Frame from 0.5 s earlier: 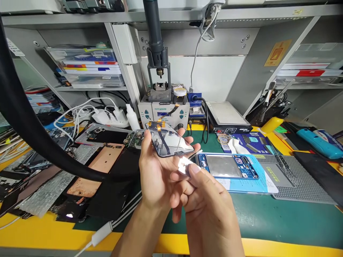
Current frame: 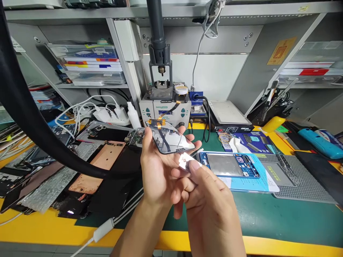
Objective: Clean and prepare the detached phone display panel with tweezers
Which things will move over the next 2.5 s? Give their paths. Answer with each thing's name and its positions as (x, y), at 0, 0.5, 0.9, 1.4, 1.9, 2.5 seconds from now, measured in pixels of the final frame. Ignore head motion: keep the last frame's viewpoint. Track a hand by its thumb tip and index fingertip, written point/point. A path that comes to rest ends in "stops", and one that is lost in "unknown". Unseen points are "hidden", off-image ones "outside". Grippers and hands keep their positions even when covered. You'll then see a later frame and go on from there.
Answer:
phone display panel: (170, 138) (170, 137) (170, 137) (182, 145) (228, 173) (253, 161)
metal razor blade: (187, 162) (195, 162) (214, 165) (242, 186) outside hidden
right hand: (192, 159)/(176, 166) (195, 164)/(185, 175) (206, 165)/(202, 175) (227, 183)/(221, 188) outside/(329, 141) (267, 108)/(253, 110)

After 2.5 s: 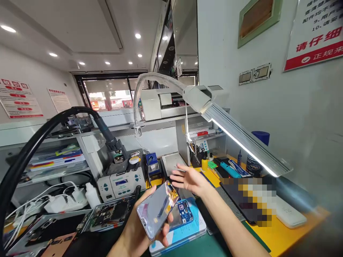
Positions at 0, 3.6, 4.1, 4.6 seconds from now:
phone display panel: (158, 209) (157, 203) (158, 202) (160, 199)
left hand: (158, 187)/(174, 201) (143, 194)/(154, 201) (145, 195)/(155, 202) (150, 192)/(156, 196)

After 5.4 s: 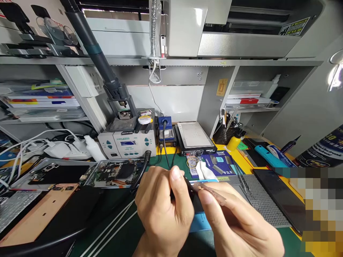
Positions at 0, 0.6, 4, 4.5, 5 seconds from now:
phone display panel: (188, 188) (188, 187) hidden (191, 174) (177, 183)
metal razor blade: (210, 192) (209, 193) hidden (250, 178) (216, 183)
left hand: (175, 174)/(183, 180) (175, 172)/(182, 172) unknown

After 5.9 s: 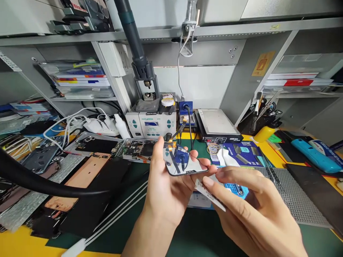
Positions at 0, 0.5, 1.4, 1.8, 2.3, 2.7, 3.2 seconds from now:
phone display panel: (182, 158) (183, 160) (167, 155) (168, 149) (159, 146) (158, 145) (150, 149)
metal razor blade: (210, 195) (210, 191) (196, 185) (208, 164) (211, 174) (201, 202) (218, 168)
left hand: (163, 138)/(187, 147) (167, 137)/(185, 146) (150, 133)/(171, 150) (170, 139)/(166, 140) (168, 142)/(159, 130) (169, 142)/(155, 128) (169, 141)/(160, 135)
right hand: (220, 185)/(203, 181) (221, 181)/(202, 179) (199, 181)/(193, 181) (204, 168)/(198, 171) (204, 179)/(200, 176) (214, 188)/(194, 188) (209, 173)/(206, 175)

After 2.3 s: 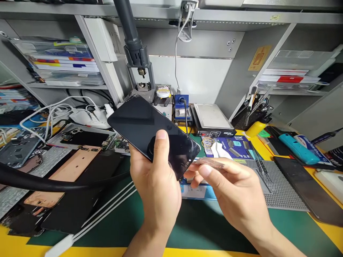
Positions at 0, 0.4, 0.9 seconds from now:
phone display panel: (154, 136) (153, 134) (145, 138)
metal razor blade: (208, 163) (197, 192) (215, 158)
right hand: (200, 169)/(196, 166) (209, 178)/(190, 179) (205, 163)/(203, 165)

